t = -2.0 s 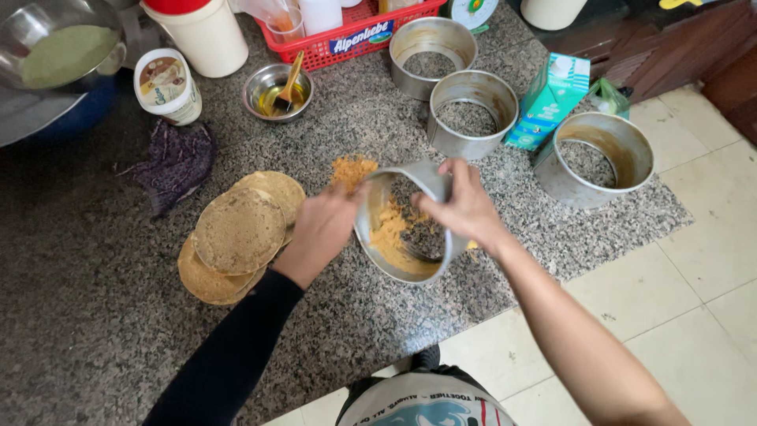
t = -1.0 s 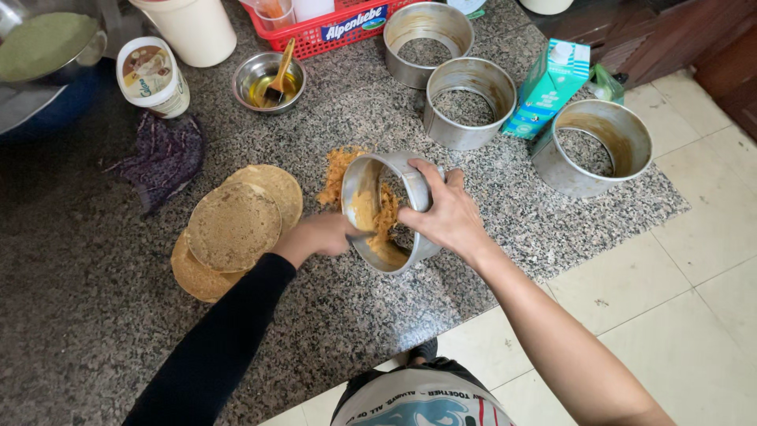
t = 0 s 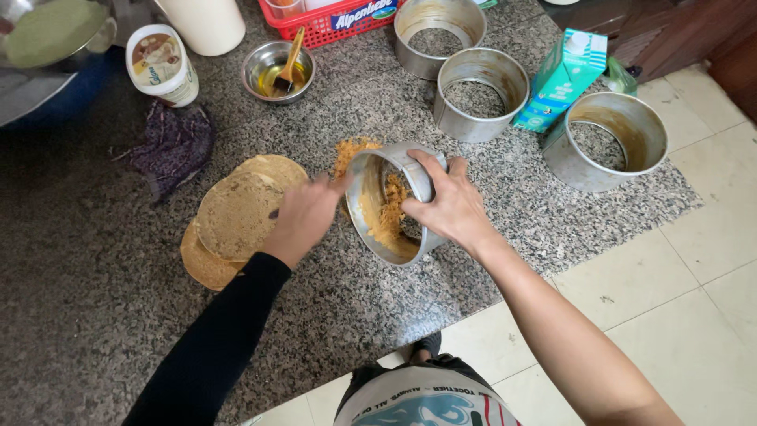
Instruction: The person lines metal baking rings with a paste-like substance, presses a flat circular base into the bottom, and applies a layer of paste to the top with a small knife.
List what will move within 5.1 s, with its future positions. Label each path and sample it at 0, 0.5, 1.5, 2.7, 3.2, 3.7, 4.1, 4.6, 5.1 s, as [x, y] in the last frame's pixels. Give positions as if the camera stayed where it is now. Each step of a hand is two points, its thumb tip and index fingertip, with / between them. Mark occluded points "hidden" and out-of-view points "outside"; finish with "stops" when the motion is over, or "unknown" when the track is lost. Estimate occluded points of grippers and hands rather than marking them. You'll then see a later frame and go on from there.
metal baking ring: [396, 204] [394, 201] [394, 202] [385, 205] [384, 199] [384, 200] [381, 199] stops
small knife: [376, 189] [357, 231] [342, 210] hidden hidden [363, 185] [342, 199] hidden hidden
left hand: [324, 204]/[347, 185] [331, 242]/[359, 228] [315, 237]/[344, 217] [343, 194]/[360, 168] [336, 214]/[334, 215] [328, 193]/[337, 185] [310, 215]/[342, 199] [309, 195]/[332, 175] [308, 234]/[339, 216]
right hand: [409, 207]/[414, 151] [408, 204]/[414, 148] [405, 199]/[412, 144] [405, 190]/[424, 164] [405, 209]/[411, 148] [400, 208]/[408, 147] [398, 209]/[406, 146] [395, 208]/[400, 148] [394, 205]/[401, 146]

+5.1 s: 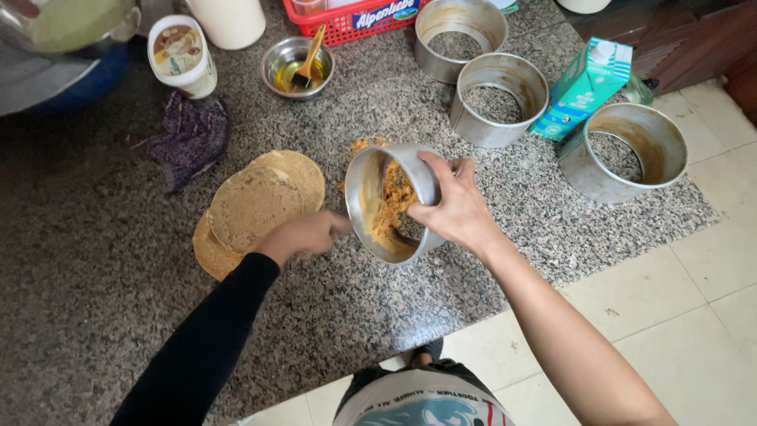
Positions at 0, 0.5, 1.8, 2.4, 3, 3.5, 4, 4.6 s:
small knife: hidden hidden [360, 180] [370, 222] [379, 183] [372, 184] stops
left hand: [323, 234]/[354, 217] [319, 230]/[347, 218] [324, 206]/[349, 184] [351, 231]/[352, 225] [342, 188]/[362, 164] [332, 197]/[338, 191] [329, 186]/[348, 176] [316, 197]/[347, 170]
right hand: [413, 210]/[423, 151] [412, 210]/[422, 152] [426, 208]/[449, 168] [415, 212]/[428, 151] [409, 209]/[422, 153] [407, 187]/[412, 142] [399, 179]/[402, 136] [401, 177]/[404, 135]

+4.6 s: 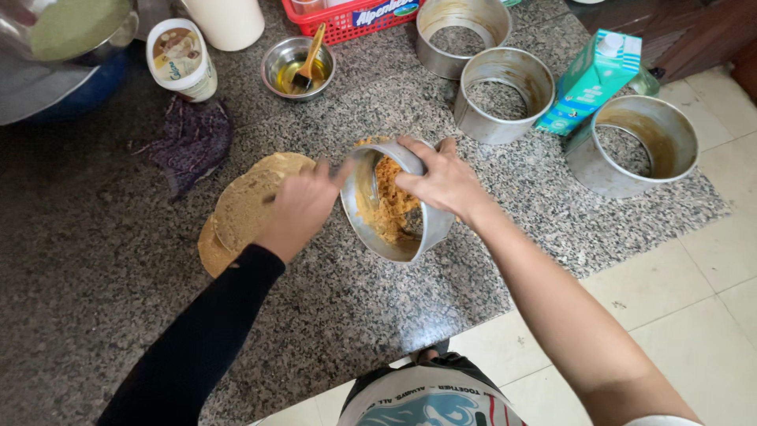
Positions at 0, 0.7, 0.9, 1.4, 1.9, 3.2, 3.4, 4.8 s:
small knife: [369, 185] [360, 209] [358, 216] [352, 231] [357, 227] [365, 188] [359, 227] [325, 228]
left hand: [315, 201]/[345, 172] [312, 229]/[344, 205] [315, 229]/[337, 217] [325, 243]/[355, 223] [323, 243]/[355, 224] [342, 227]/[346, 220] [337, 250]/[362, 233] [319, 240]/[312, 229]
right hand: [400, 179]/[403, 136] [401, 183]/[402, 140] [399, 187]/[402, 141] [402, 190]/[403, 142] [400, 194]/[403, 145] [406, 204]/[414, 151] [407, 206]/[415, 151] [429, 245]/[388, 237]

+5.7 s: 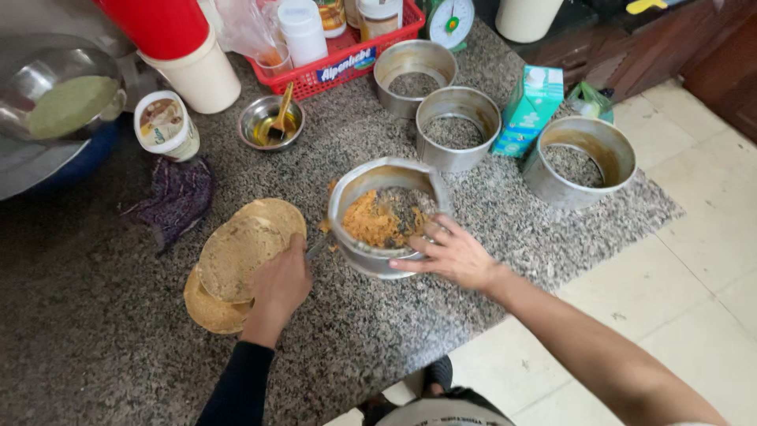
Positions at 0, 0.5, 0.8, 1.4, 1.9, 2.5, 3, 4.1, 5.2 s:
metal baking ring: [389, 215] [474, 197] [533, 227] [558, 236] stops
small knife: [316, 248] [335, 241] [389, 243] [369, 251] [185, 319] [202, 278] [392, 240] [415, 251] [383, 237]
round crumb-coated pan base: [244, 258] [244, 258] [244, 258] [244, 258] [237, 257] [261, 245] [423, 191] [443, 189] [437, 187]
left hand: [303, 262]/[298, 245] [330, 261]/[322, 245] [380, 259]/[373, 240] [370, 277]/[361, 265] [195, 346]/[179, 340] [206, 301]/[201, 289] [379, 266]/[383, 242] [396, 278]/[405, 263] [375, 268]/[381, 256]
right hand: [431, 259]/[390, 269] [522, 211]/[531, 196] [594, 242]/[576, 246] [540, 189]/[549, 181] [277, 238]/[285, 225] [283, 233]/[295, 224] [450, 200]/[433, 197] [458, 207]/[449, 199] [463, 201]/[446, 193]

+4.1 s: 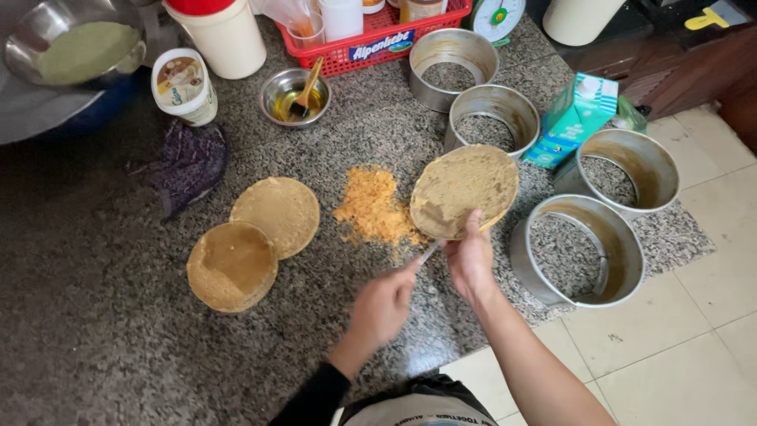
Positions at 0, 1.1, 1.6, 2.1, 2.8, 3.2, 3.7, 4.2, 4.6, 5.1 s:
small knife: [427, 253] [395, 234] [412, 245] [417, 233] [417, 251] [410, 252] [408, 246] [420, 230] [437, 244] [409, 247]
round crumb-coated pan base: [465, 192] [458, 189] [481, 178] [474, 190] [476, 194] [477, 198] [476, 197] [460, 198] [462, 201] [466, 204]
left hand: [403, 279]/[415, 264] [383, 265]/[390, 253] [408, 272]/[417, 249] [405, 263]/[414, 252] [408, 265]/[419, 245] [398, 272]/[409, 254] [398, 269]/[409, 255] [405, 260]/[414, 245] [409, 265]/[419, 252] [395, 265]/[402, 262]
right hand: [479, 212]/[468, 201] [485, 207]/[467, 196] [502, 197]/[483, 184] [502, 197]/[477, 193] [512, 191]/[485, 192] [515, 190]/[490, 192] [517, 188]/[492, 192] [495, 195]/[471, 197] [499, 195]/[475, 199] [506, 193]/[482, 197]

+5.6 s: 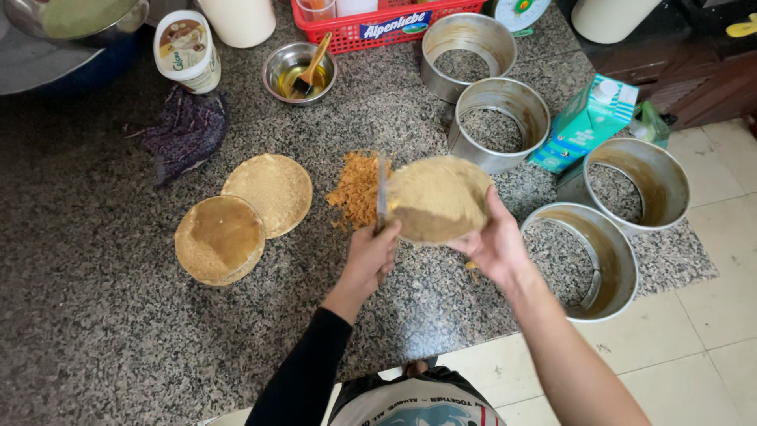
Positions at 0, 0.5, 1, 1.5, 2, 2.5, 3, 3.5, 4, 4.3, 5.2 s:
small knife: [382, 204] [408, 231] [408, 245] [411, 246] [439, 246] [406, 244] [402, 227] [426, 242] [388, 200] [430, 238] [393, 233]
round crumb-coated pan base: [440, 200] [461, 178] [462, 180] [455, 191] [465, 195] [461, 197] [453, 203] [454, 204] [443, 196] [465, 180] [464, 175]
left hand: [399, 227]/[402, 236] [398, 253]/[402, 237] [397, 259]/[402, 245] [401, 258]/[408, 245] [399, 265]/[407, 267] [389, 255]/[391, 246] [387, 247]/[390, 241] [396, 258]/[400, 253] [408, 226]/[407, 241] [402, 255]/[405, 249] [386, 258]/[391, 243]
right hand: [488, 193]/[459, 189] [485, 196]/[461, 191] [486, 196]/[463, 192] [484, 201]/[461, 199] [494, 201]/[469, 199] [498, 201]/[473, 201] [489, 205]/[466, 207] [492, 207]/[469, 209] [462, 209]/[444, 202] [482, 196]/[461, 190] [484, 196]/[463, 190]

